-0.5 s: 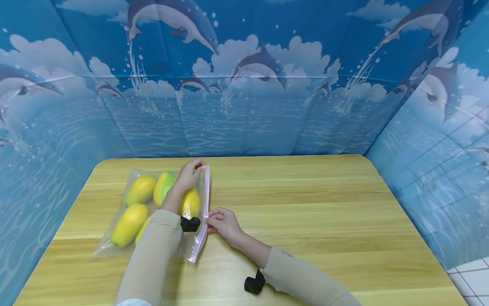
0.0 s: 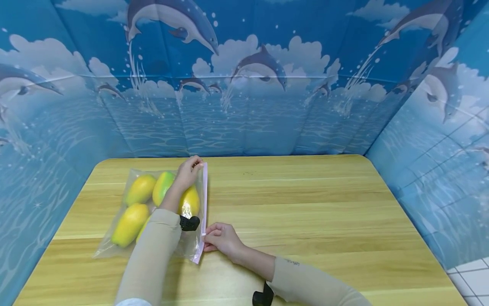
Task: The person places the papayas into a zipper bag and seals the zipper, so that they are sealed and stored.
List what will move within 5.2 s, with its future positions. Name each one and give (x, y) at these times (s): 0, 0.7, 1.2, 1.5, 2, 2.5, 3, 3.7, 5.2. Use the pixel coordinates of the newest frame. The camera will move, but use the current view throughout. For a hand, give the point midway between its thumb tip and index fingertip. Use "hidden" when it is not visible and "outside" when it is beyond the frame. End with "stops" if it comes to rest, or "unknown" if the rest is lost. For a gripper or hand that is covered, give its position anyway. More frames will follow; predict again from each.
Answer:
clear zipper bag of papayas: (158, 213) (158, 213) (159, 214) (159, 215) (159, 215) (159, 215) (159, 215) (173, 215) (254, 222)
left hand: (211, 164) (210, 164) (209, 165) (209, 165) (209, 166) (173, 169) (127, 198) (146, 204) (226, 213)
right hand: (210, 238) (211, 257) (214, 239) (218, 200) (214, 195) (214, 196) (214, 196) (226, 196) (302, 200)

